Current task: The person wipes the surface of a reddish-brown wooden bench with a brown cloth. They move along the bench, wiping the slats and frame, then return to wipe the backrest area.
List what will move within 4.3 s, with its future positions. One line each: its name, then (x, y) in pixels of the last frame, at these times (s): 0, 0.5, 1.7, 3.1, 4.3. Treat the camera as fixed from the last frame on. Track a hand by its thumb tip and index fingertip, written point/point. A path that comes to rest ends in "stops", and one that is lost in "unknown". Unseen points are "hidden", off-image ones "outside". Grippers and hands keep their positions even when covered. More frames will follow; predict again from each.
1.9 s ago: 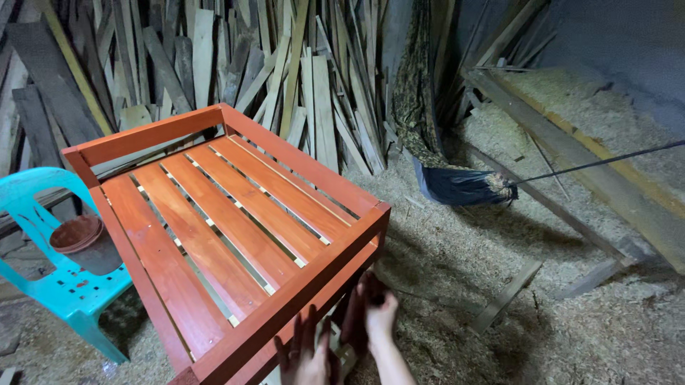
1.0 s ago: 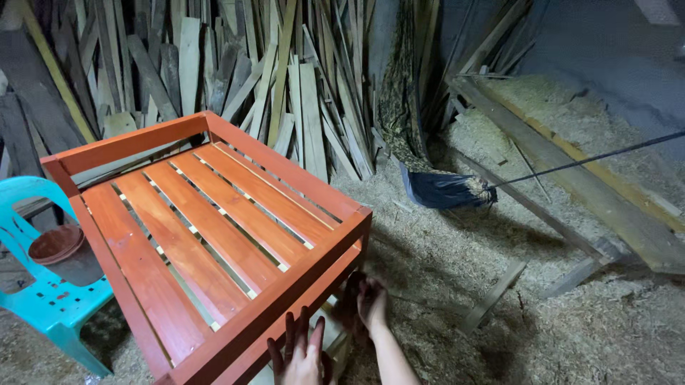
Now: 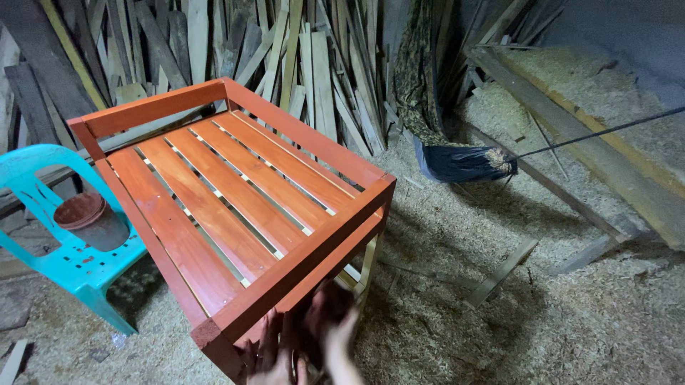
reddish-brown wiping cloth: (321, 315) (384, 235) (255, 381) (121, 361) (205, 222)
left hand: (302, 358)/(284, 314) (295, 349)/(281, 309) outside/(205, 384) (100, 358)/(111, 332) (154, 209)/(166, 190)
right hand: (322, 295)/(327, 287) (387, 210)/(395, 210) (253, 366)/(285, 347) (109, 350)/(130, 339) (216, 197)/(230, 201)

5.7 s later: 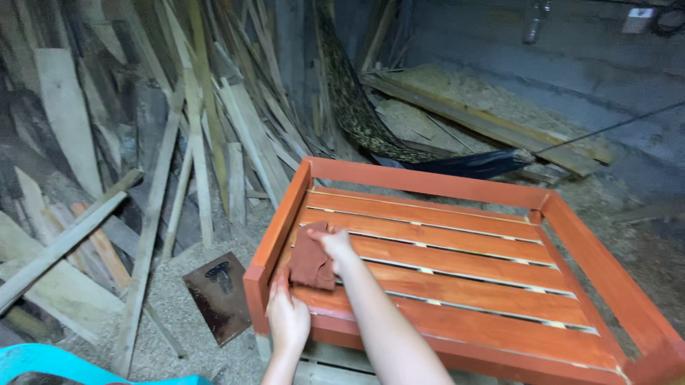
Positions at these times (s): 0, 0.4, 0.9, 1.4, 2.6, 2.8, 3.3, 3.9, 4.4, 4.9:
reddish-brown wiping cloth: (311, 258) (301, 264) (435, 290) (555, 310) (328, 264) (304, 269) (442, 289) (603, 305) (519, 304) (612, 329)
left hand: (288, 289)/(282, 258) (288, 300)/(286, 270) (392, 304)/(390, 276) (499, 321)/(493, 292) (335, 274)/(322, 249) (324, 275)/(316, 252) (422, 287)/(414, 264) (502, 290)/(496, 273) (492, 293)/(487, 274) (509, 306)/(506, 290)
right hand: (299, 224)/(308, 220) (295, 261)/(304, 242) (428, 281)/(433, 265) (569, 311)/(574, 302) (321, 243)/(324, 241) (284, 278)/(297, 249) (439, 308)/(444, 282) (579, 312)/(604, 298) (509, 317)/(512, 299) (587, 348)/(605, 325)

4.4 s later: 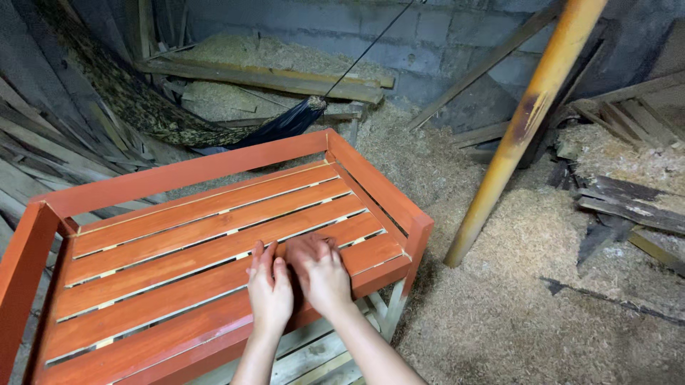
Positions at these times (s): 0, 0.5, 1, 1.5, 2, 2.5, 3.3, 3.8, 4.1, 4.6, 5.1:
reddish-brown wiping cloth: (307, 256) (380, 235) (293, 266) (126, 330) (58, 351) (199, 260) (74, 290) (149, 274) (244, 241) (336, 206) (348, 205)
left hand: (279, 260)/(274, 243) (296, 264)/(294, 249) (234, 292)/(228, 274) (71, 374)/(59, 358) outside/(20, 384) (129, 330)/(111, 310) (67, 337)/(49, 322) (135, 299)/(110, 289) (176, 289)/(151, 278) (180, 275)/(155, 262) (301, 233)/(284, 218)
right hand: (304, 272)/(300, 255) (370, 259)/(375, 235) (284, 297)/(284, 265) (100, 363)/(94, 334) (40, 378)/(30, 346) (199, 264)/(196, 239) (32, 332)/(22, 327) (152, 300)/(137, 281) (250, 260)/(237, 242) (333, 219)/(330, 202) (344, 217)/(342, 198)

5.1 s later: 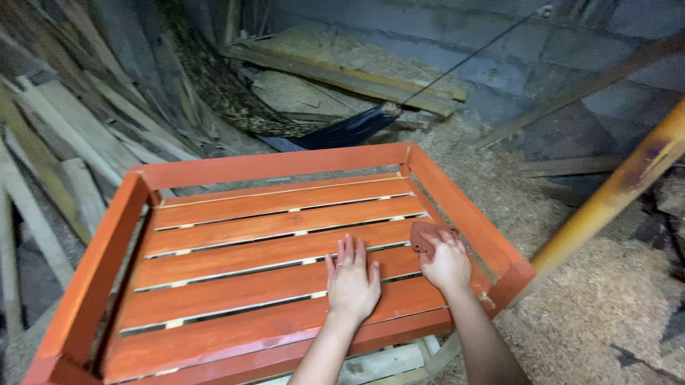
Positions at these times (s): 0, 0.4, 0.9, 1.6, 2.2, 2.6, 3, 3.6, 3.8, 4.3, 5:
reddish-brown wiping cloth: (429, 240) (438, 238) (336, 250) (230, 246) (245, 238) (276, 232) (320, 221) (284, 216) (283, 225) (282, 223) (299, 205)
left hand: (375, 263)/(358, 241) (388, 257)/(371, 235) (253, 271)/(234, 258) (200, 269)/(183, 257) (199, 263)/(183, 256) (207, 242)/(194, 236) (228, 235)/(216, 221) (257, 201)/(255, 200) (250, 198)/(273, 200) (259, 196)/(268, 196) (269, 196)/(276, 193)
right hand: (423, 252)/(423, 230) (433, 251)/(437, 226) (313, 262)/(318, 237) (222, 226)/(210, 208) (230, 240)/(213, 229) (254, 232)/(253, 229) (298, 210)/(287, 210) (278, 183)/(265, 177) (277, 194)/(264, 181) (286, 200)/(281, 196) (307, 167)/(303, 171)

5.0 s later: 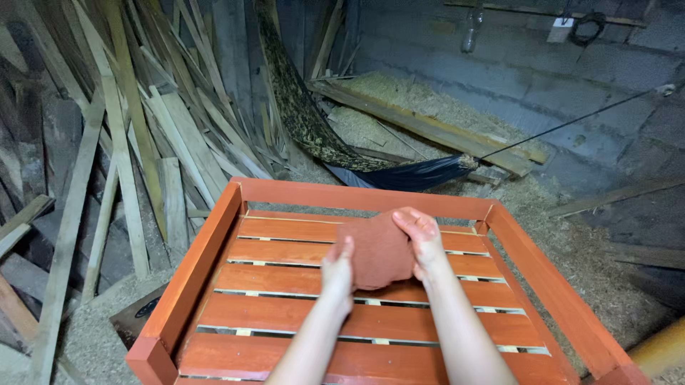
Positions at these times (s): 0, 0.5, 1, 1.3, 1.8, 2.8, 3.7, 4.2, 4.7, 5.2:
reddish-brown wiping cloth: (378, 251) (384, 264) (379, 259) (378, 256) (392, 258) (385, 261) (365, 260) (349, 260) (339, 260) (334, 262)
left hand: (350, 235)/(354, 233) (359, 235)/(363, 233) (340, 232)/(377, 232) (345, 238)/(384, 232) (369, 249)/(392, 241) (375, 237)/(385, 234) (346, 233)/(342, 234) (282, 257)/(281, 252) (274, 259)/(274, 254) (286, 255)/(287, 250)
right hand: (396, 214)/(389, 217) (389, 257)/(388, 246) (378, 230)/(371, 229) (380, 225)/(370, 223) (393, 233)/(395, 221) (394, 236)/(377, 239) (353, 261)/(355, 233) (352, 274)/(339, 244) (343, 270)/(342, 251) (337, 264)/(335, 252)

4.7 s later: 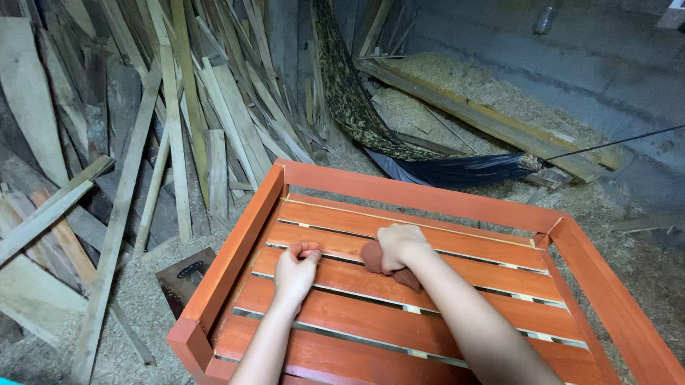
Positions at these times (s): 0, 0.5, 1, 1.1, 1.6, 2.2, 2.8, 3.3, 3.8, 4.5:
reddish-brown wiping cloth: (384, 261) (378, 261) (324, 249) (298, 243) (342, 257) (481, 273) (451, 273) (426, 271) (432, 280) (437, 297)
left hand: (318, 252)/(317, 246) (331, 249)/(331, 244) (284, 260)/(294, 246) (272, 263)/(279, 250) (316, 275)/(298, 256) (388, 283)/(371, 263) (371, 260)/(359, 248) (365, 264)/(351, 250) (376, 263)/(360, 247) (402, 269)/(387, 253)
right hand: (388, 272)/(388, 251) (381, 264)/(379, 250) (328, 253)/(327, 243) (301, 246)/(302, 234) (347, 262)/(347, 250) (469, 271)/(485, 252) (431, 266)/(437, 237) (438, 273)/(434, 262) (425, 281)/(433, 258) (423, 286)/(452, 259)

